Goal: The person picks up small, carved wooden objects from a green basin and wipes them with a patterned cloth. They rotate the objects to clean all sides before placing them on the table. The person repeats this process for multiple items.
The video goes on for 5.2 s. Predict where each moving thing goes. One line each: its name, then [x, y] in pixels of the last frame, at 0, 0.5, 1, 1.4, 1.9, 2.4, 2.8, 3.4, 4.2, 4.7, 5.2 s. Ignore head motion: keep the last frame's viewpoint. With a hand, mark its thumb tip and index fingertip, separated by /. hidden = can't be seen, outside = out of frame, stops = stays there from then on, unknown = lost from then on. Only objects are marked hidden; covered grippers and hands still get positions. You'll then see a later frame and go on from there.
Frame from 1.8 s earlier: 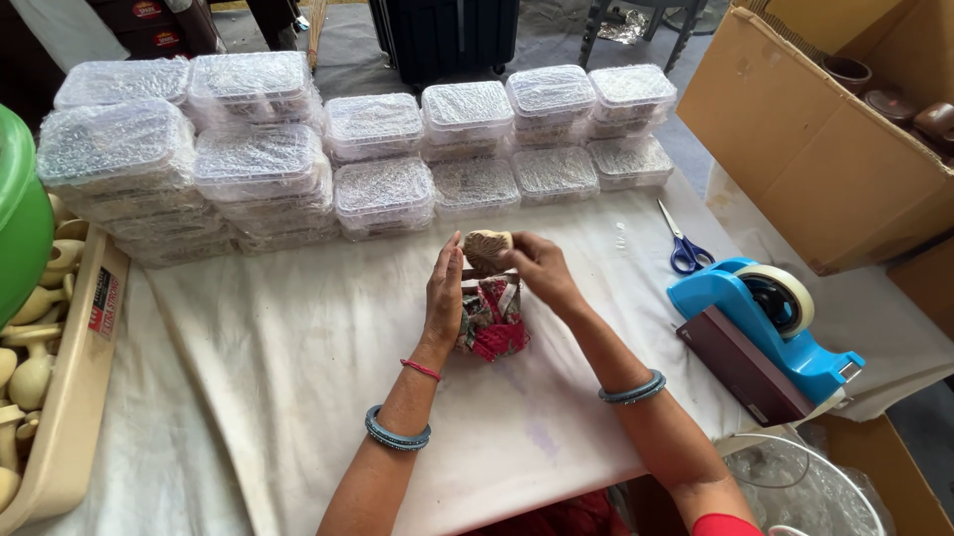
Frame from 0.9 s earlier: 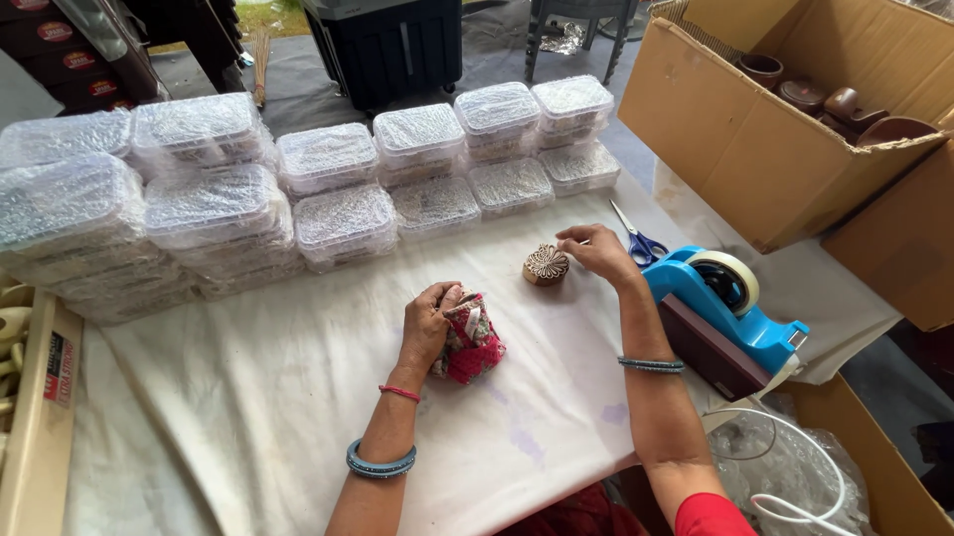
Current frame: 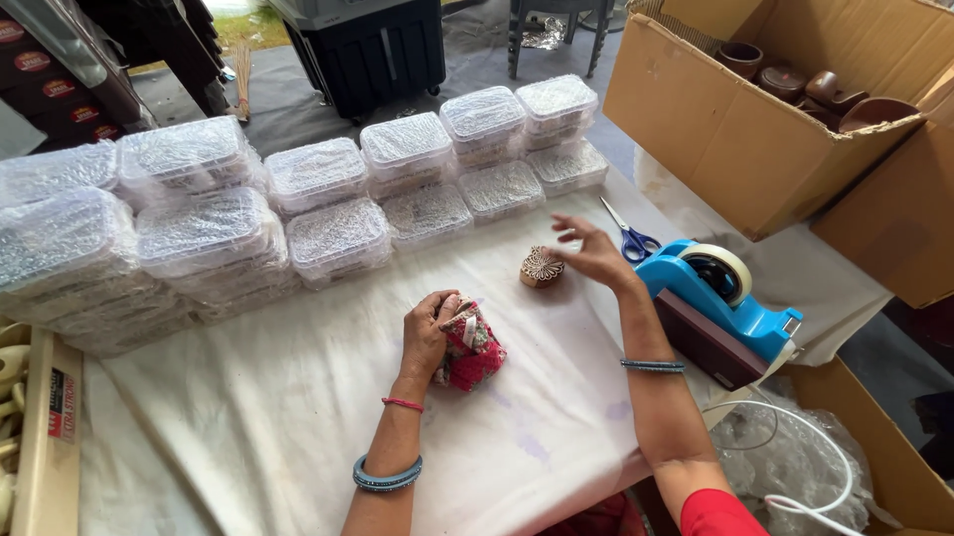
red and green patterned cloth: [470, 347] [471, 351] [454, 372] [451, 365] [448, 365] [447, 377] [430, 332] [432, 340] [433, 334] stops
left hand: [453, 295]/[457, 294] [455, 298]/[458, 296] [392, 294]/[394, 282] [393, 299]/[407, 286] [383, 300]/[398, 288] [376, 305]/[394, 293] [380, 302]/[396, 290] [386, 300]/[395, 285] [327, 249]/[320, 228] [335, 285]/[327, 301] [321, 270]/[310, 252]
right hand: [545, 259]/[549, 217] [542, 225]/[548, 226] [423, 381]/[407, 318] [440, 379]/[424, 339] [433, 355]/[416, 325] [448, 416]/[427, 361] [444, 347]/[430, 316] [442, 350]/[413, 306] [437, 350]/[420, 314] [437, 349]/[421, 314] [446, 353]/[424, 314]

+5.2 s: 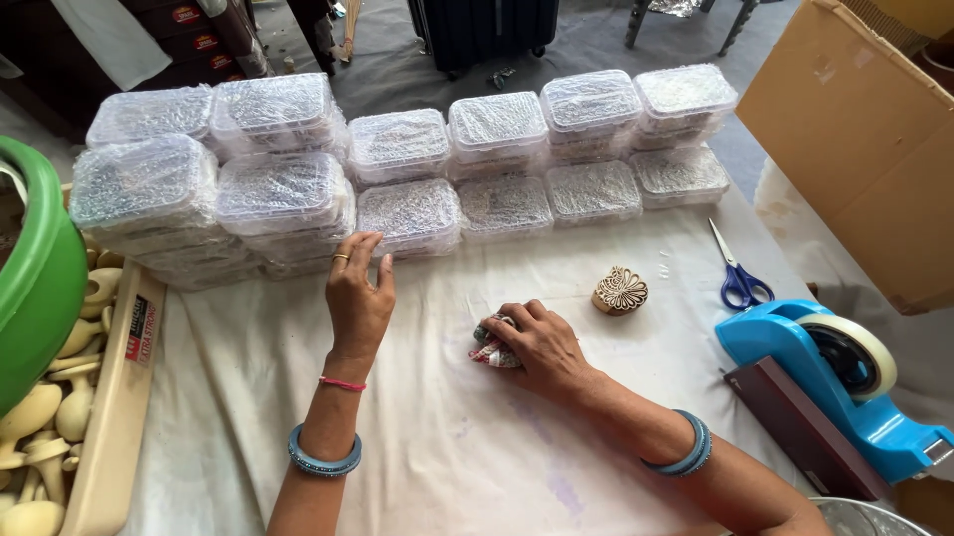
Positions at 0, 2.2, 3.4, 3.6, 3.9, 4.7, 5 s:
red and green patterned cloth: [495, 342] [499, 344] [530, 305] [526, 316] [524, 321] [504, 342] [488, 363]
carved wooden animal-shaped block: hidden hidden [493, 310] [489, 327] [476, 324] [476, 333] [474, 325]
left hand: [388, 258]/[380, 237] outside [484, 312]/[486, 297] [466, 297]/[501, 306] [457, 307]/[490, 294] [459, 317]/[484, 294] [447, 304]/[481, 294]
right hand: [500, 365]/[485, 322] [505, 361]/[483, 320] [506, 318]/[511, 281] [506, 329]/[507, 293] [522, 333]/[515, 293] [503, 356]/[497, 323] [481, 375]/[475, 339]

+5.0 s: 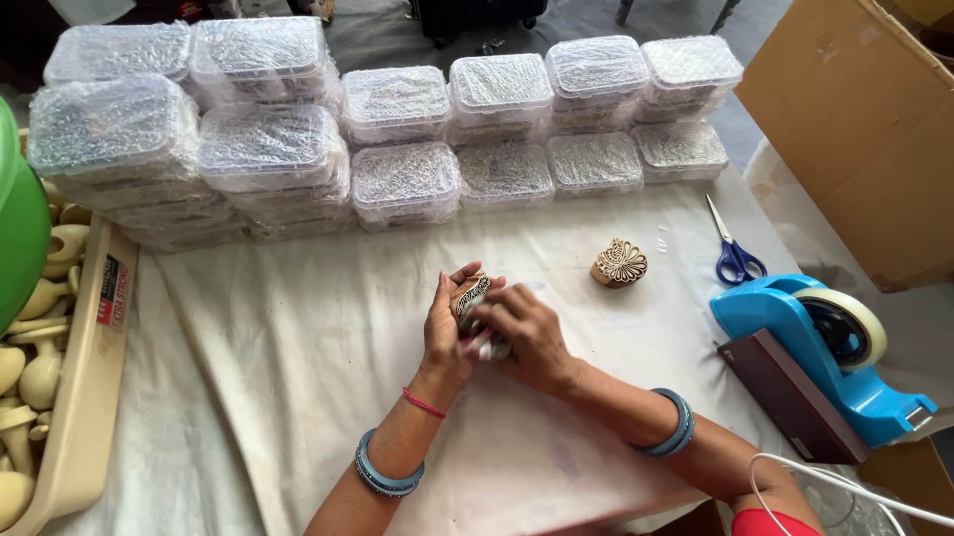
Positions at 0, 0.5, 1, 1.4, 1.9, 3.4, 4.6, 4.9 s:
red and green patterned cloth: [486, 333] [479, 343] [481, 345] [529, 299] [537, 291] [498, 330] [537, 303] [546, 290]
carved wooden animal-shaped block: [470, 296] [477, 296] [469, 297] [468, 308] [477, 311] [472, 315] [499, 306] [485, 295]
left hand: [442, 275]/[477, 265] [445, 276]/[482, 266] [431, 275]/[474, 266] [416, 274]/[472, 266] [426, 281]/[471, 263] [438, 298]/[459, 253] [477, 284]/[500, 291] [458, 277]/[487, 273]
right hand: [479, 346]/[474, 309] [476, 355]/[470, 322] [480, 357]/[471, 323] [517, 304]/[522, 279] [530, 278]/[534, 257] [495, 340]/[495, 308] [522, 286]/[523, 290] [542, 264]/[538, 263]

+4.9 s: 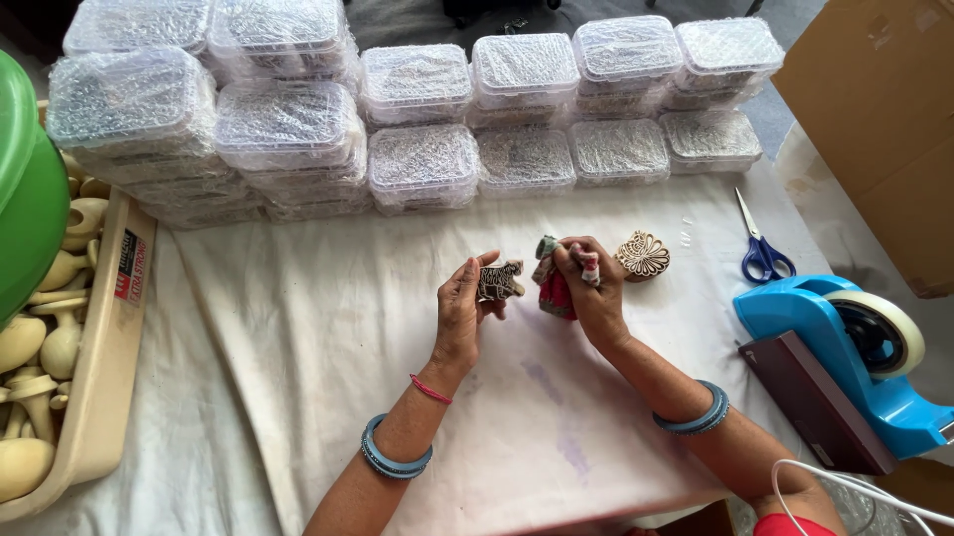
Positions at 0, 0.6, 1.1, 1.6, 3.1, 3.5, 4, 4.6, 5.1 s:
red and green patterned cloth: [562, 278] [553, 294] [547, 293] [543, 285] [516, 320] [554, 288] [547, 292] [546, 287] [564, 273]
carved wooden animal-shaped block: [499, 281] [521, 281] [499, 273] [510, 277] [502, 257] [528, 260] [508, 262] stops
left hand: [472, 261]/[502, 258] [506, 275]/[515, 252] [481, 263]/[492, 252] [494, 272]/[503, 259] [484, 264]/[497, 249] [513, 275]/[519, 256] [506, 275]/[494, 237] [496, 269]/[506, 239] [505, 278]/[497, 247]
right hand: [559, 252]/[556, 251] [543, 273]/[535, 265] [533, 280]/[532, 269] [516, 290]/[530, 259] [511, 331]/[502, 304] [544, 265]/[540, 240] [538, 269]/[537, 268] [536, 280]/[541, 259] [559, 270]/[570, 250]

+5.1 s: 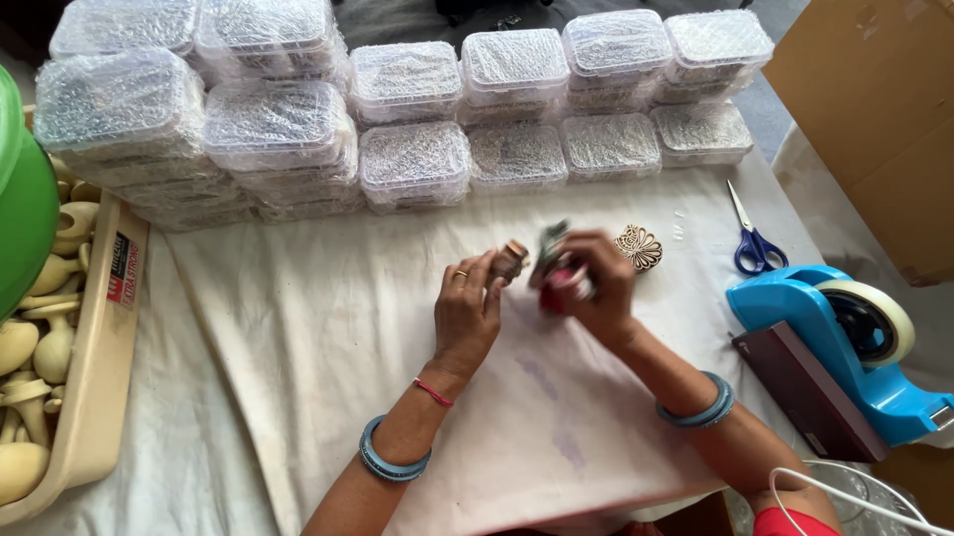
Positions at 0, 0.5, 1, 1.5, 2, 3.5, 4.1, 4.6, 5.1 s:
red and green patterned cloth: [558, 274] [527, 277] [519, 277] [570, 254] [545, 287] [519, 289] [531, 296] [543, 283] [534, 301]
carved wooden animal-shaped block: [508, 262] [498, 284] [496, 284] [500, 256] [513, 261] [486, 272] [492, 274] [495, 266] [503, 269]
left hand: [499, 280]/[490, 249] [496, 305]/[484, 242] [496, 298]/[483, 237] [498, 282]/[470, 238] [508, 284]/[495, 253] [495, 286]/[474, 232] [490, 273]/[491, 252] [488, 277]/[481, 247] [503, 280]/[490, 253]
right hand: [552, 270]/[563, 250] [524, 286]/[516, 256] [518, 290]/[512, 267] [570, 234]/[568, 221] [525, 275]/[535, 254] [507, 317]/[501, 271] [513, 300]/[522, 266] [537, 260]/[537, 247] [516, 295]/[517, 265]

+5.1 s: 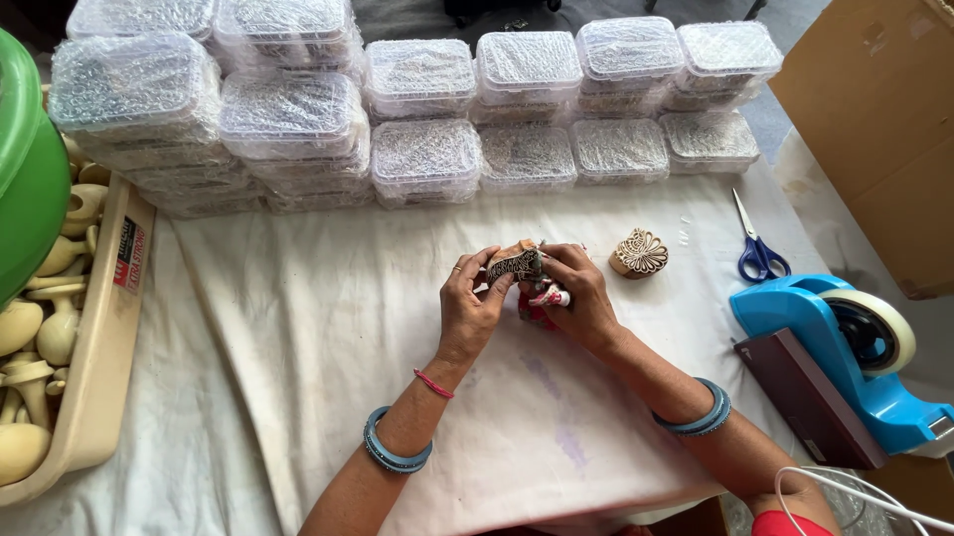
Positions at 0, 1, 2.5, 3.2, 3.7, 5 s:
red and green patterned cloth: [543, 296] [527, 280] [530, 304] [541, 286] [533, 301] [513, 308]
left hand: [512, 275]/[501, 248] [503, 269]/[507, 251] [495, 265]/[485, 255] [499, 262]/[494, 256] [476, 257]/[486, 247] [475, 253]/[515, 248]
right hand: [525, 291]/[527, 260] [513, 306]/[531, 240] [527, 281]/[525, 247] [549, 259]/[560, 223] [527, 287]/[535, 270] [495, 338]/[500, 300]

